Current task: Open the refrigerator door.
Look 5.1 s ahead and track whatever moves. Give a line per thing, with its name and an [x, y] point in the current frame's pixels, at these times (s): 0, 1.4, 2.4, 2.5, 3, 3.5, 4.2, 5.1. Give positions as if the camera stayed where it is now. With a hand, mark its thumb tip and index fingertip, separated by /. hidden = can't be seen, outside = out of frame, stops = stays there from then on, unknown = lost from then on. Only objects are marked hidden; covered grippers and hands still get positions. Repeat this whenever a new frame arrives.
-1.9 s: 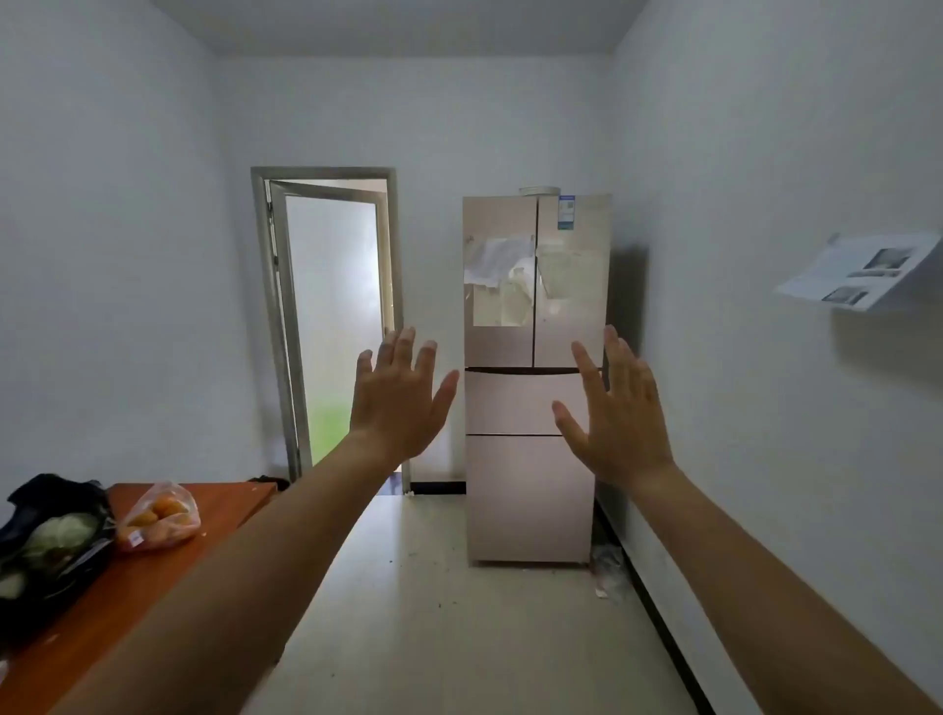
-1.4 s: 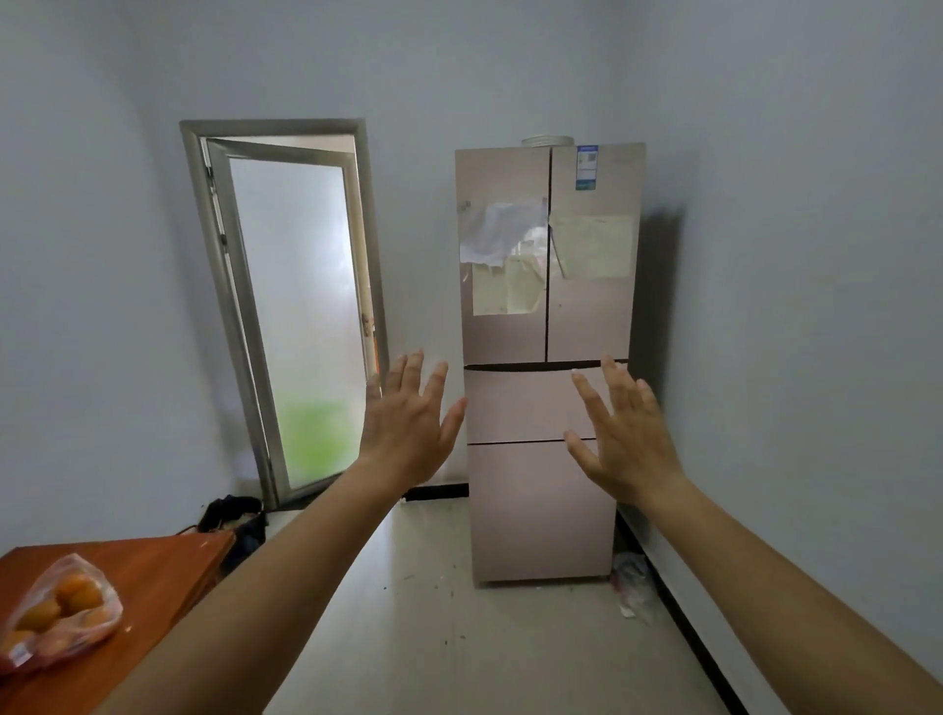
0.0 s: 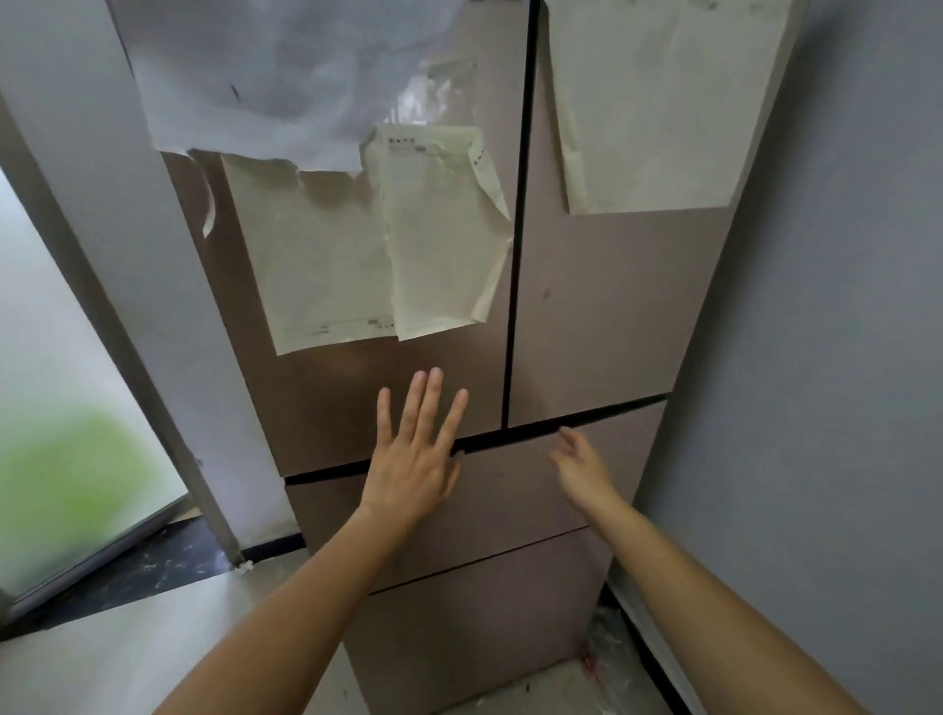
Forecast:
right upper refrigerator door: [626, 192] [869, 237] [769, 234] [769, 234] [769, 234] [769, 234] [769, 234] hidden
left upper refrigerator door: [354, 221] [354, 221] [354, 221] [354, 221] [358, 202] [357, 205] [366, 245] [106, 288]
left hand: [458, 457]/[453, 391] [667, 377]/[646, 352] [606, 391]/[597, 352] [556, 377]/[545, 341] [387, 426]/[411, 449] [369, 415]/[412, 430] [353, 454]/[389, 464] [85, 654]/[77, 626]
right hand: [552, 451]/[561, 429] [827, 446]/[782, 449] [733, 453]/[709, 462] [661, 431]/[646, 429] [492, 321]/[507, 323] [506, 325]/[512, 325] [533, 382]/[532, 366] [330, 623]/[344, 510]

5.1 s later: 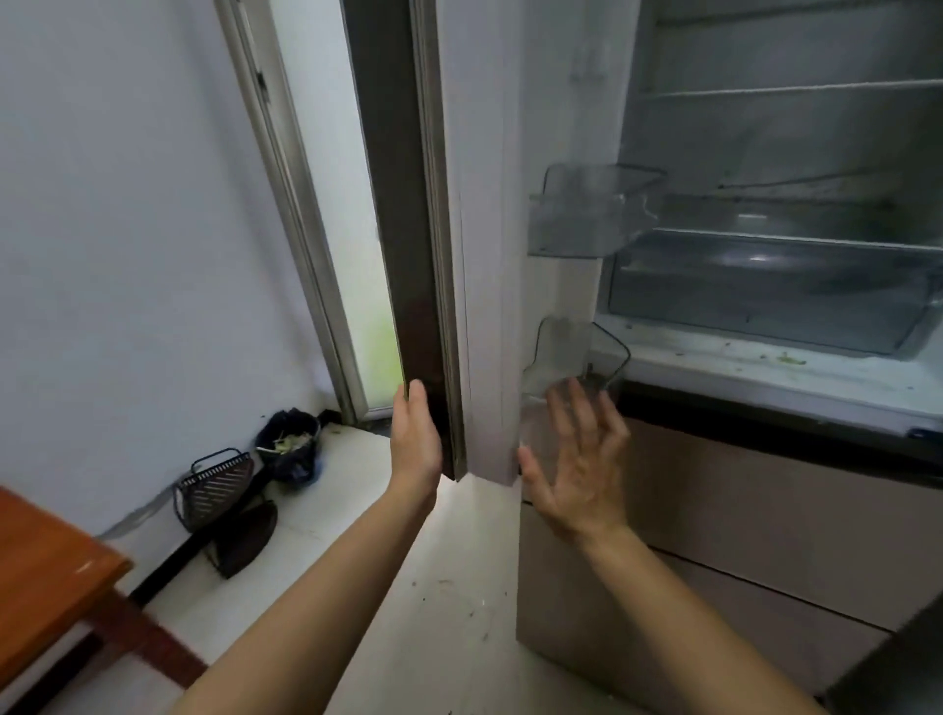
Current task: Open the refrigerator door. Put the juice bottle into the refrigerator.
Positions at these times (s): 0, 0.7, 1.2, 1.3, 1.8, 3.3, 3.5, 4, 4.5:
left upper refrigerator door: [486, 192] [475, 189] [384, 250] stops
left hand: [413, 385]/[411, 380] [401, 380]/[426, 388] [42, 543]/[47, 497] outside outside outside outside unknown
right hand: [518, 451]/[554, 386] [513, 455]/[507, 391] [276, 482]/[316, 414] [167, 515]/[208, 446] outside outside outside outside outside

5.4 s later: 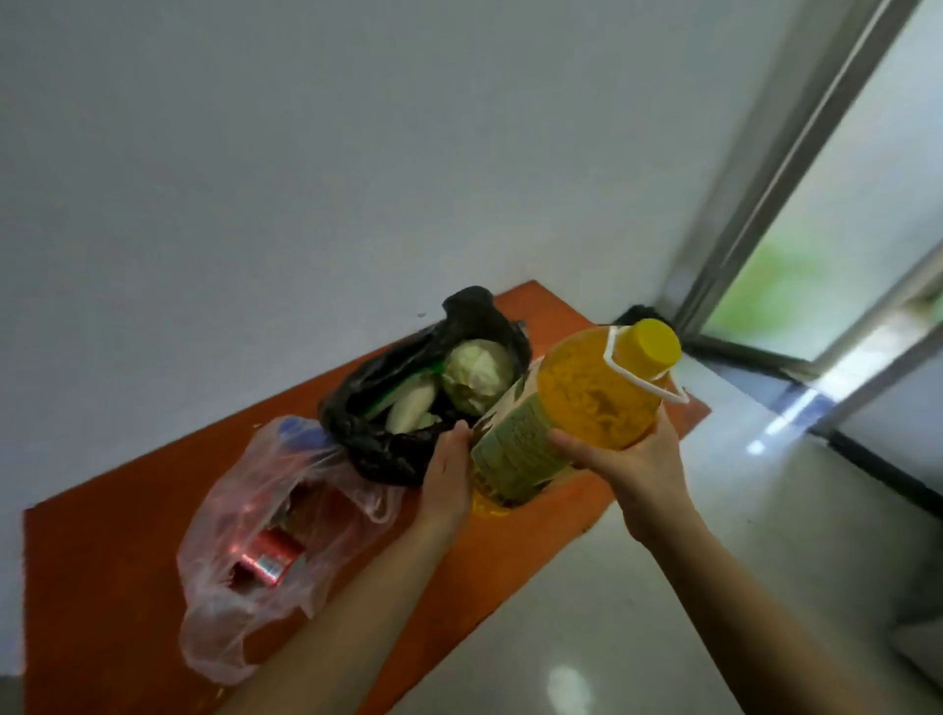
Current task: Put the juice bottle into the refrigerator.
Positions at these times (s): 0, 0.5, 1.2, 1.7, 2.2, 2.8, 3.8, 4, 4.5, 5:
large juice bottle with yellow cap: [560, 413] outside outside hidden hidden hidden hidden hidden hidden hidden
left hand: [472, 418]/[488, 430] outside outside unknown
right hand: [553, 435]/[598, 366] outside unknown

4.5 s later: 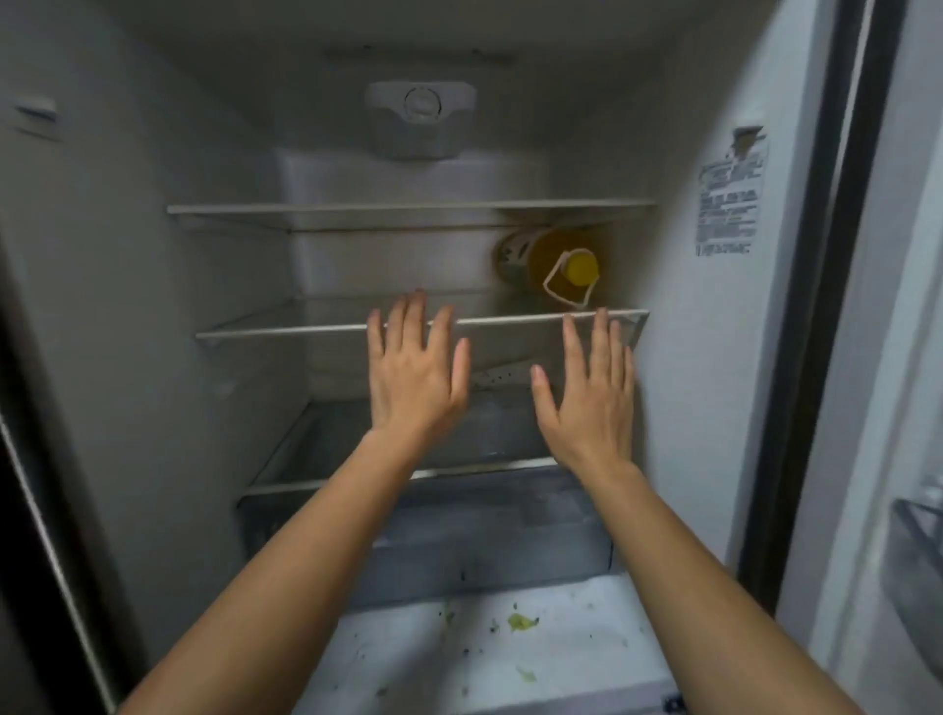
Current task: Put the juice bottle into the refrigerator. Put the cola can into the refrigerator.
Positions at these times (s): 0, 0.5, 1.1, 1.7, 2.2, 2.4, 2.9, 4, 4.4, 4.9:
left hand: [456, 343]/[442, 317] [391, 676]/[358, 625] unknown
right hand: [541, 367]/[569, 319] [491, 622]/[512, 558] outside unknown

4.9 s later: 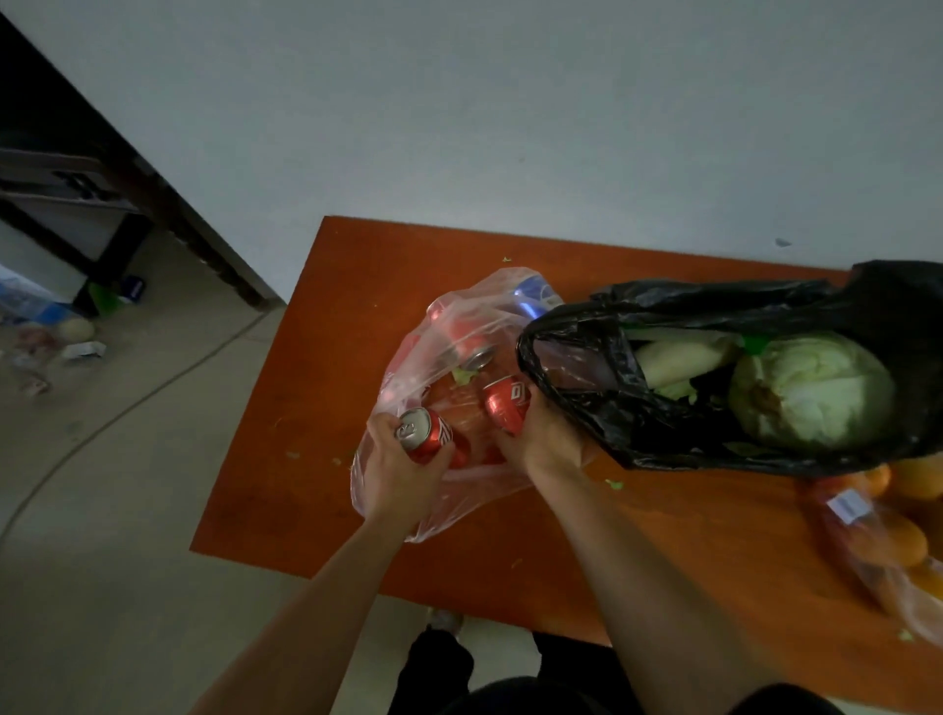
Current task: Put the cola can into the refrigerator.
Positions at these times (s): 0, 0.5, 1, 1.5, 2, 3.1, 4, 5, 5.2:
red cola can: [424, 436] [450, 451] hidden hidden hidden hidden hidden hidden hidden
red cola can: [508, 404] [573, 467] hidden hidden hidden hidden hidden hidden hidden
left hand: [455, 447]/[401, 418] [487, 465]/[454, 415] unknown
right hand: [486, 426]/[533, 383] [530, 477]/[608, 439] unknown

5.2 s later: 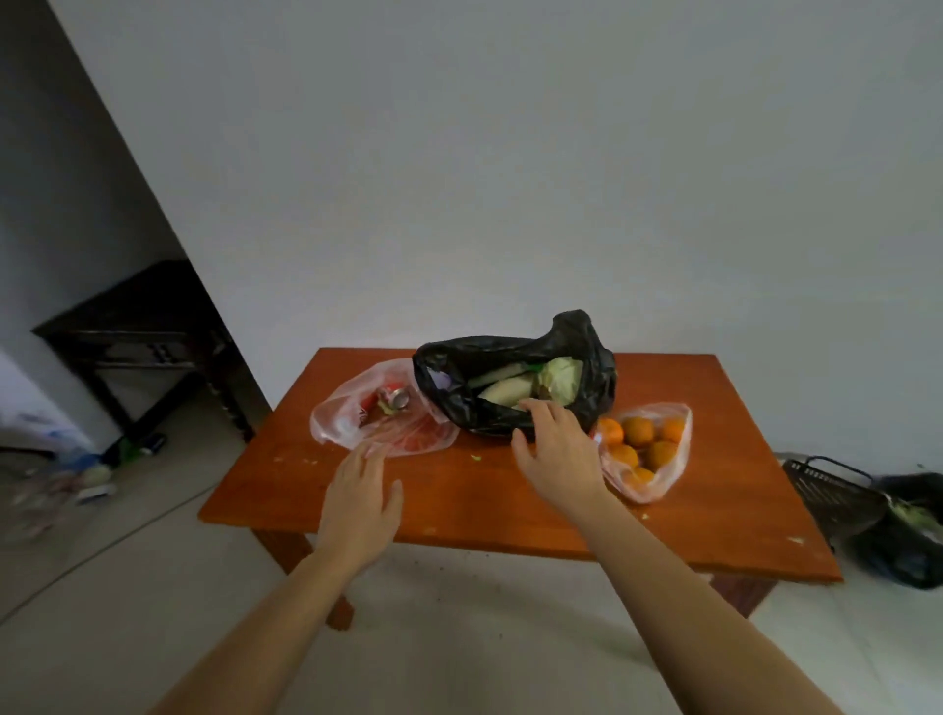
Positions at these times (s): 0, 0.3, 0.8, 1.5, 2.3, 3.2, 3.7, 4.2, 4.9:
red cola can: [368, 407] [368, 407] [368, 407] [369, 415] [374, 409] [369, 377] [376, 313] [525, 366] hidden
red cola can: [392, 395] [392, 395] [392, 395] [389, 389] [406, 399] [414, 371] [427, 292] [583, 418] hidden
left hand: [399, 478]/[386, 442] [379, 425]/[384, 406] [355, 401]/[366, 392] [371, 418]/[348, 401] [374, 398]/[371, 392] [381, 370]/[362, 346] [383, 309]/[362, 280] [517, 368]/[522, 324] unknown
right hand: [517, 427]/[521, 400] [456, 366]/[454, 363] [393, 405]/[392, 397] [378, 395]/[398, 374] [401, 403]/[417, 386] [400, 370]/[425, 358] [424, 283]/[452, 280] [571, 410]/[580, 424] unknown

